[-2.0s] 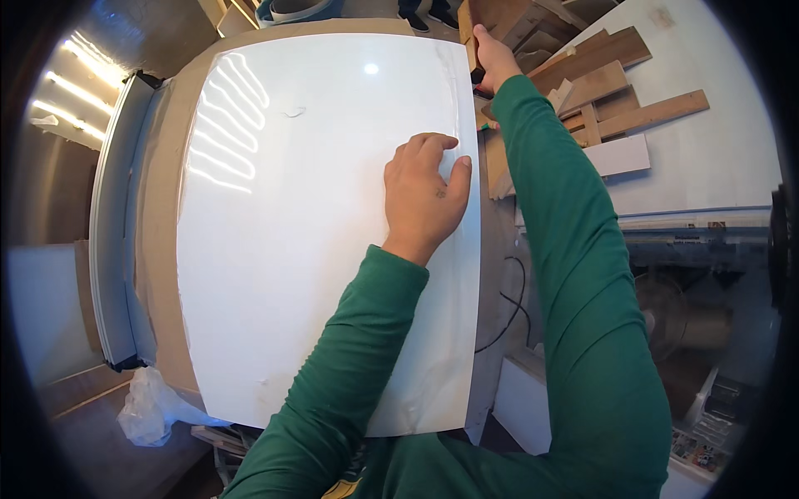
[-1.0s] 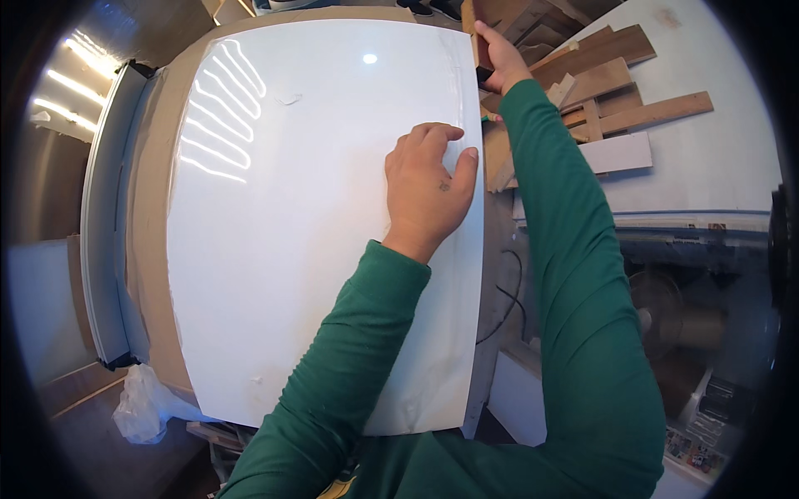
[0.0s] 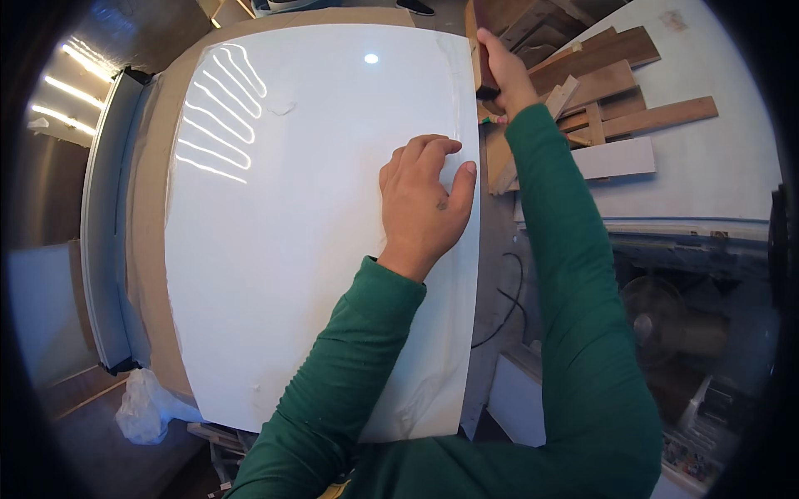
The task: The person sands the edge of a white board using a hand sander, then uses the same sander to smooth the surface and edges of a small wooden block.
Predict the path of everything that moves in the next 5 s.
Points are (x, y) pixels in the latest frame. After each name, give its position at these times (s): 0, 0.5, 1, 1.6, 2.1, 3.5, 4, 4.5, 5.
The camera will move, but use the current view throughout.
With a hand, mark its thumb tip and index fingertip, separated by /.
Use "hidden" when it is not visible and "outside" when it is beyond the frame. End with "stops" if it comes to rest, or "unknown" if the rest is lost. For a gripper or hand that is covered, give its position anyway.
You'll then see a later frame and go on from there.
wooden hand plane: (479, 52) (477, 57) (483, 101) (480, 337) (486, 58) (481, 58) (478, 123) (475, 63) (469, 111)
left hand: (467, 167)/(455, 147) (465, 167)/(454, 151) (450, 154)/(449, 145) (432, 149)/(434, 142) (455, 151)/(449, 143) (476, 165)/(442, 136) (448, 145)/(425, 124) (459, 148)/(430, 124) (444, 150)/(415, 128)
right hand: (480, 33)/(471, 51) (476, 35)/(462, 50) (492, 84)/(469, 100) (481, 343)/(474, 336) (495, 33)/(467, 47) (483, 29)/(470, 47) (488, 94)/(469, 113) (479, 33)/(470, 52) (475, 83)/(456, 97)

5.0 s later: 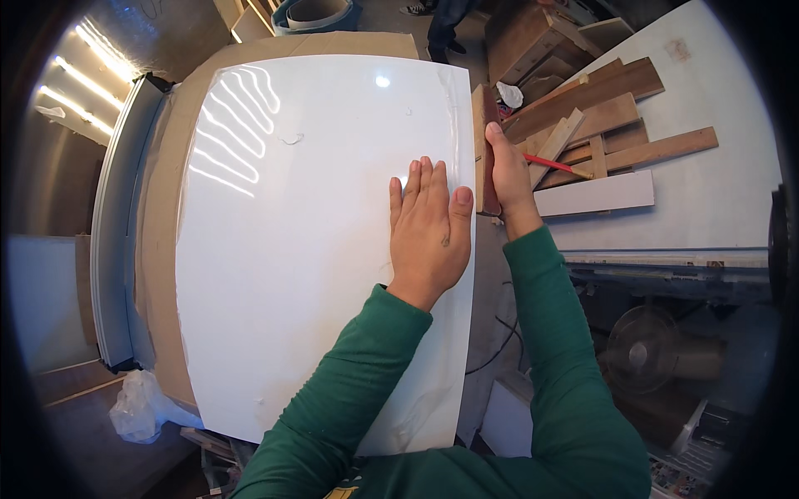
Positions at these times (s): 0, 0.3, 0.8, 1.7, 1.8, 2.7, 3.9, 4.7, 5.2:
wooden hand plane: (486, 150) (482, 67) (489, 76) (487, 166) (488, 218) (492, 202) (470, 412) (485, 267) (492, 255)
left hand: (462, 192)/(436, 166) (468, 192)/(439, 166) (475, 192)/(444, 165) (458, 184)/(439, 161) (453, 184)/(436, 162) (465, 178)/(445, 152) (438, 156)/(426, 138) (452, 177)/(439, 158) (464, 178)/(451, 157)
right hand: (494, 124)/(474, 135) (485, 36)/(479, 56) (490, 48)/(481, 66) (497, 139)/(478, 157) (498, 194)/(474, 204) (508, 177)/(487, 188) (478, 411)/(463, 400) (498, 243)/(473, 248) (505, 228)/(482, 243)

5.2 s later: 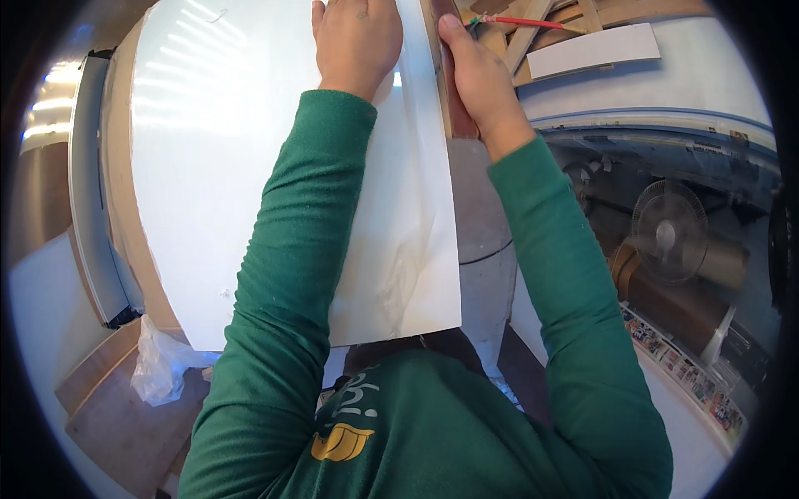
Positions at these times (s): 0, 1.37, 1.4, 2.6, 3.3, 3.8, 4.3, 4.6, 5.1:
wooden hand plane: (449, 65) (472, 306) (471, 292) (474, 304) (469, 279) (469, 289) (464, 179) (473, 289) (470, 298)
right hand: (447, 22)/(439, 61) (475, 286)/(465, 273) (474, 280)/(465, 269) (476, 290)/(468, 290) (471, 264)/(465, 261) (470, 277)/(465, 255) (463, 153)/(458, 171) (480, 273)/(472, 275) (477, 283)/(463, 276)

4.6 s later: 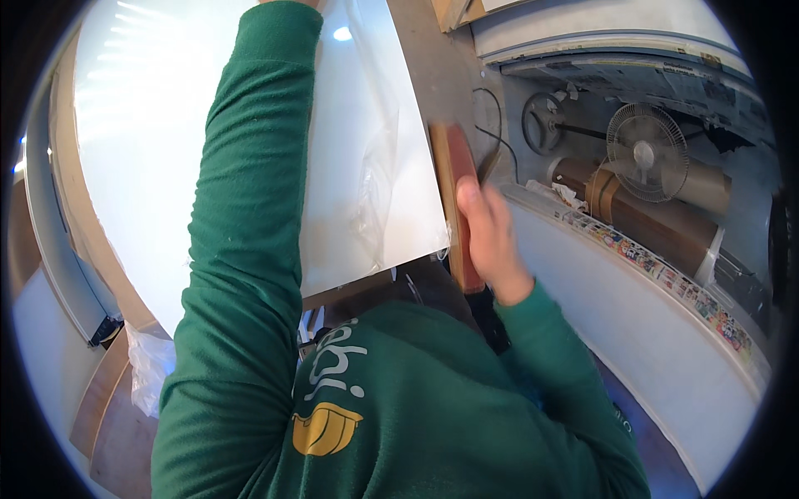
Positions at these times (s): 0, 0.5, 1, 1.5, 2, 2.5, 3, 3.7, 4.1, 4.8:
wooden hand plane: (457, 206) (455, 214) (464, 265) (528, 261) (552, 241) (625, 243) (629, 213) (645, 232) (637, 212) (638, 232)
left hand: outside outside outside (406, 36)/(404, 34) (479, 191)/(472, 180) (611, 274)/(625, 261) (616, 277)/(614, 280) (635, 260)/(647, 256) (646, 263)/(651, 264) (632, 256)/(647, 256)
right hand: (462, 184)/(453, 193) (461, 193)/(444, 193) (465, 252)/(458, 262) (543, 246)/(522, 260) (576, 223)/(544, 220) (653, 239)/(616, 222) (659, 211)/(629, 192) (671, 223)/(651, 207) (663, 205)/(637, 190) (665, 221)/(642, 204)

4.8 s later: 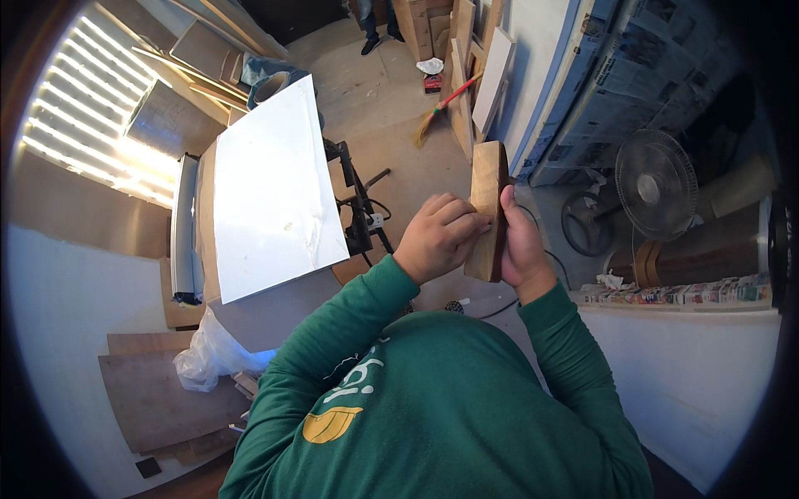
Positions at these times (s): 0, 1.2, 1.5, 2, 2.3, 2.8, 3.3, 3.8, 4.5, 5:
wooden hand plane: (488, 210) (506, 206) (520, 206) (470, 195) (458, 197) (458, 197) (412, 197) (420, 199) (470, 191) (470, 199)
left hand: (478, 229)/(484, 217) (416, 190)/(411, 194) (393, 189)/(385, 171) (465, 223)/(484, 213) (450, 227)/(465, 207) (446, 230)/(431, 189) (389, 217)/(416, 209) (389, 230)/(417, 209) (448, 252)/(417, 179) (459, 255)/(427, 183)
right hand: (513, 185)/(475, 186) (536, 183)/(501, 186) (548, 187)/(514, 191) (505, 189)/(485, 180) (472, 219)/(482, 193) (465, 215)/(468, 216) (482, 217)/(479, 224) (436, 248)/(432, 215) (461, 234)/(454, 223) (514, 202)/(469, 183)

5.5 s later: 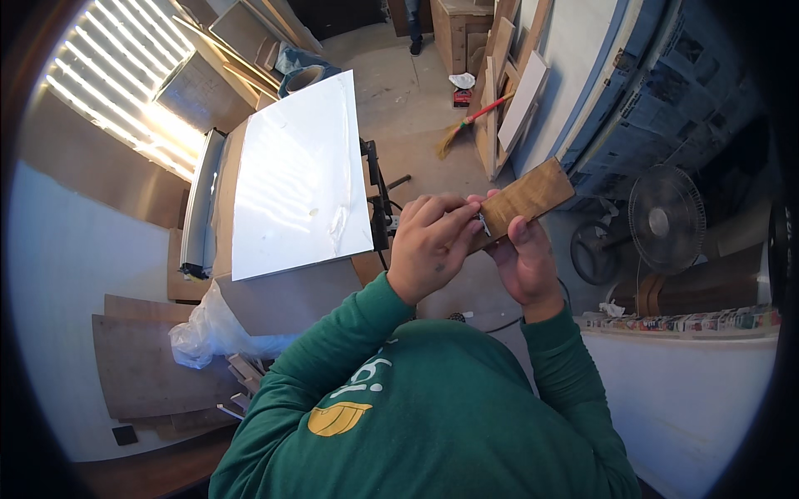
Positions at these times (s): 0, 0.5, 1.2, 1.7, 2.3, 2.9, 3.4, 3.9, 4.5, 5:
wooden hand plane: (514, 206) (513, 201) (519, 201) (526, 204) (528, 208) (514, 205) (453, 231) (447, 269) (491, 234) (512, 272)
left hand: (477, 229)/(478, 206) (471, 236)/(469, 231) (486, 223)/(489, 213) (478, 216)/(475, 203) (436, 202)/(426, 202) (476, 241)/(463, 199) (449, 254)/(435, 255) (447, 285)/(432, 289) (493, 255)/(486, 267) (375, 256)/(375, 247)
right hand: (525, 217)/(496, 191) (522, 206)/(507, 186) (530, 203)/(503, 192) (539, 200)/(515, 189) (551, 204)/(522, 192) (533, 197)/(512, 190) (450, 295)/(432, 269) (428, 306)/(437, 303) (507, 230)/(478, 238) (520, 264)/(504, 269)

